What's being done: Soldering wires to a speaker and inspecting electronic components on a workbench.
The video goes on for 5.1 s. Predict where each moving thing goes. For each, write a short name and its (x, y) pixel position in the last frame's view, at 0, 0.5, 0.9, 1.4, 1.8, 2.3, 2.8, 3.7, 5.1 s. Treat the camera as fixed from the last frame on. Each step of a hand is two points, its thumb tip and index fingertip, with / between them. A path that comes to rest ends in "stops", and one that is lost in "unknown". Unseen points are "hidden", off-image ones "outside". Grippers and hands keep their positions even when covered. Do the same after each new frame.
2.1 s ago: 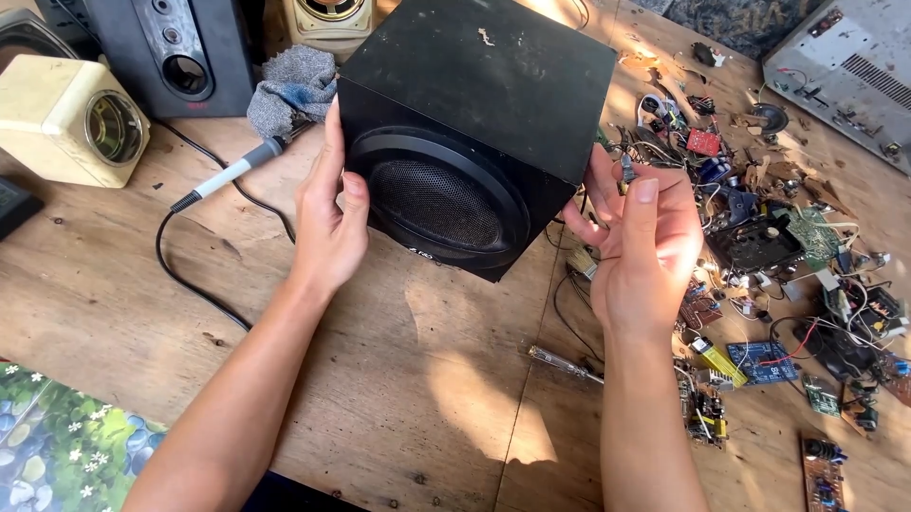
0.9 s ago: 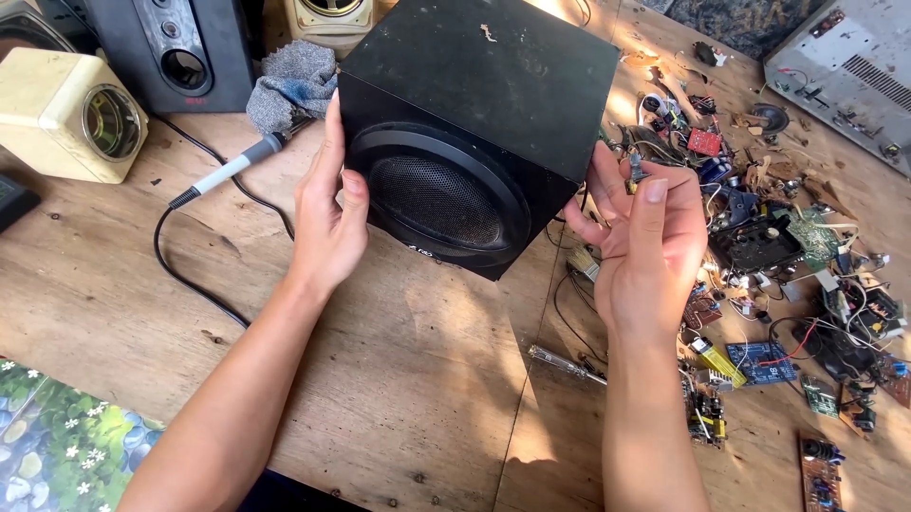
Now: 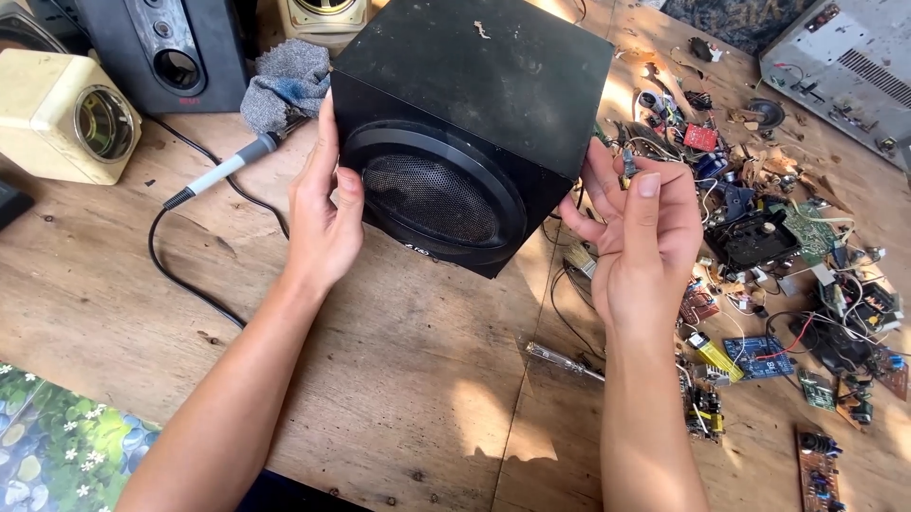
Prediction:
small metal potentiometer: (628, 165) (628, 165) (634, 160) (625, 162) (681, 159) (573, 218) (572, 185) (584, 184) (586, 171)
right hand: (646, 179)/(635, 169) (649, 180)/(637, 169) (651, 178)/(640, 163) (645, 178)/(631, 170) (677, 183)/(693, 158) (579, 226)/(586, 214) (567, 191)/(579, 183) (583, 194)/(592, 181) (587, 176)/(598, 172)

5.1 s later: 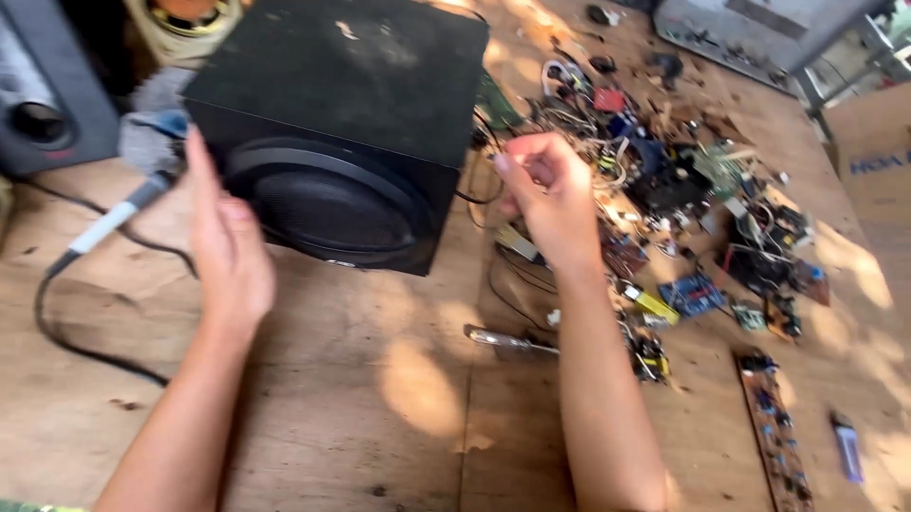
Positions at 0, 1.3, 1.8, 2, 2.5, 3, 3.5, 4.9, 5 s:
small metal potentiometer: (497, 156) (463, 175) (462, 177) (465, 171) (479, 154) stops
right hand: (498, 161)/(510, 156) (469, 189)/(475, 179) (467, 192)/(473, 180) (472, 181)/(476, 171) (482, 166)/(489, 156) stops

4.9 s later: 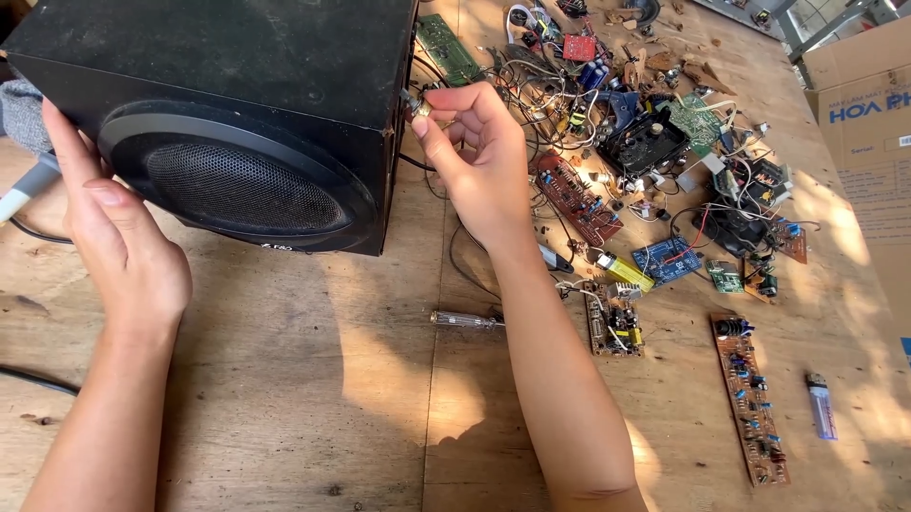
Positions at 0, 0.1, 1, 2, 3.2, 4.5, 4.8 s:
small metal potentiometer: (416, 105) (417, 104) (418, 105) (410, 126) (412, 102) (409, 126) (412, 119)
right hand: (419, 125)/(431, 107) (419, 126)/(430, 109) (419, 127)/(428, 109) (412, 146)/(421, 130) (411, 125)/(422, 111) (412, 147)/(418, 130) (411, 141)/(423, 125)

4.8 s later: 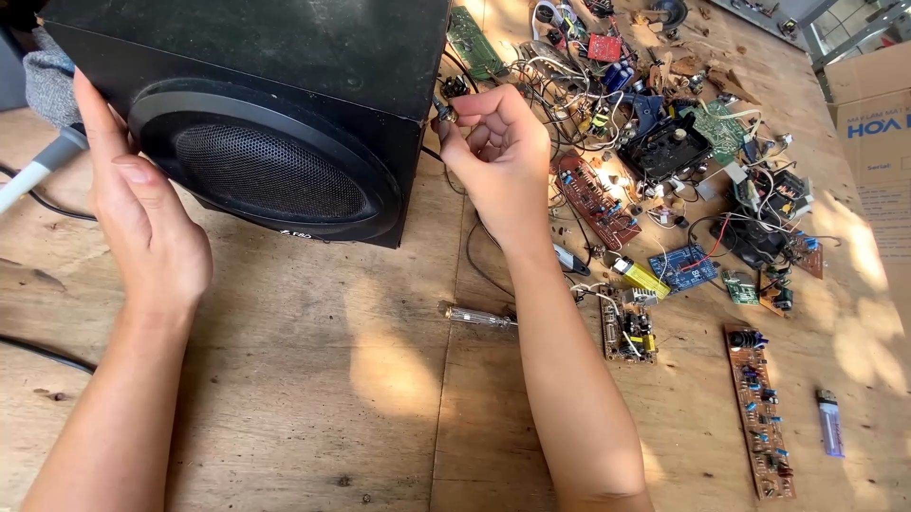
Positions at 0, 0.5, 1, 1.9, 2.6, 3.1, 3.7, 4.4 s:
small metal potentiometer: (446, 112) (449, 102) (444, 104) (449, 103) (587, 78) (553, 104) (416, 177) (354, 212)
left hand: (130, 164)/(81, 69) (131, 160)/(80, 72) (121, 159)/(74, 64) (125, 155)/(78, 69) (97, 160)/(42, 65) (119, 163)/(61, 70) (106, 167)/(42, 61) (206, 254)/(22, 124)
right hand: (443, 135)/(456, 119) (447, 122)/(458, 105) (442, 126)/(453, 108) (450, 125)/(459, 107) (604, 105)/(613, 65) (574, 129)/(564, 82) (432, 194)/(432, 156) (382, 216)/(356, 184)

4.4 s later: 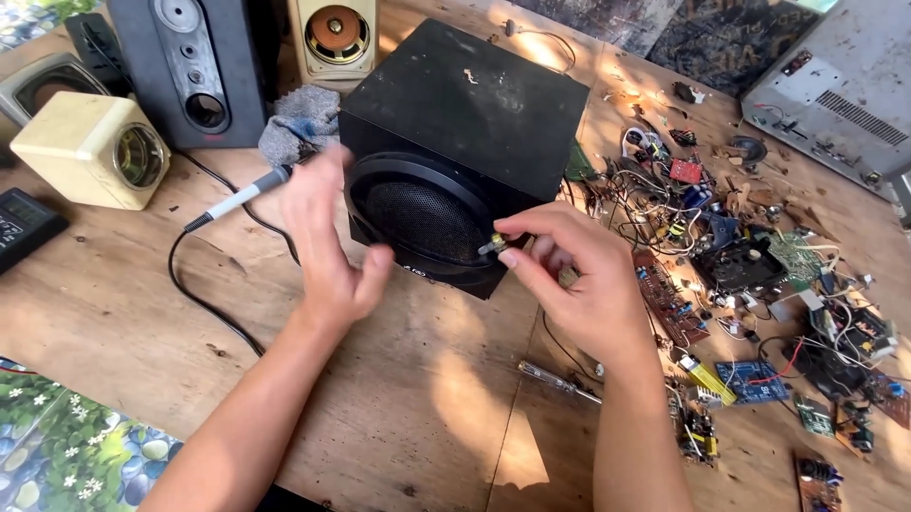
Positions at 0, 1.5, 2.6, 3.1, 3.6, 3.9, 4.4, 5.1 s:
small metal potentiometer: (495, 243) (416, 194) (426, 194) stops
left hand: (396, 253)/(336, 161) (406, 206)/(404, 197) (423, 207)/(421, 201) (424, 198)/(423, 189) (424, 208)/(422, 209) (426, 210)/(427, 209) (430, 209)/(427, 211) (432, 202)/(429, 206)
right hand: (512, 250)/(503, 225) (523, 211)/(550, 168) (507, 219)/(536, 177) (506, 219)/(532, 182) stops

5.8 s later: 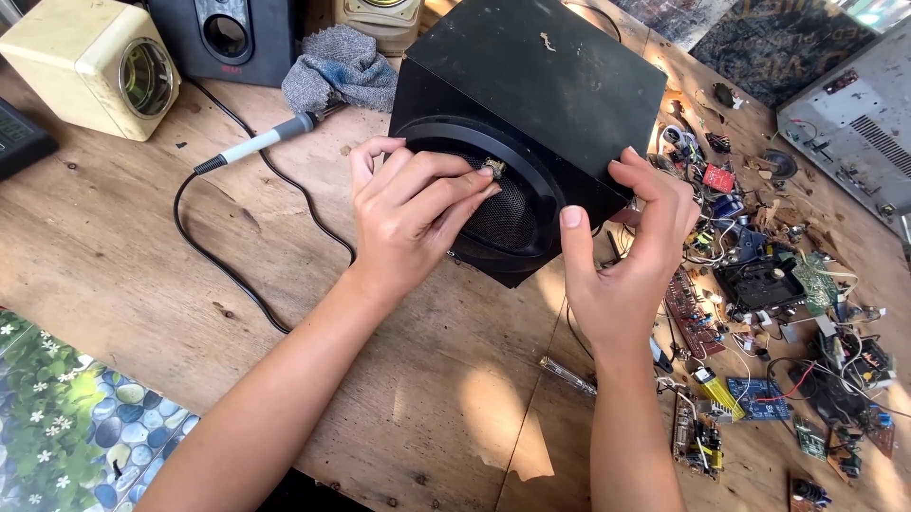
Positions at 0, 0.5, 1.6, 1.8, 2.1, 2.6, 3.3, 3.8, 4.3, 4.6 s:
small metal potentiometer: (492, 169) (493, 169) (594, 203) stops
left hand: (492, 183)/(489, 179) (492, 187)/(489, 183) (594, 209)/(588, 205) (590, 210)/(583, 205) (602, 202)/(582, 208) (595, 203)/(582, 206) (599, 205)/(582, 205) (595, 202)/(578, 209) (587, 199)/(586, 209) (584, 203)/(588, 211)
right hand: (571, 207)/(611, 170) (591, 212)/(613, 172) (632, 203)/(613, 169) (630, 204)/(612, 171) (626, 207)/(610, 172) (624, 207)/(611, 171) (625, 211)/(612, 173) (572, 213)/(612, 167) stops

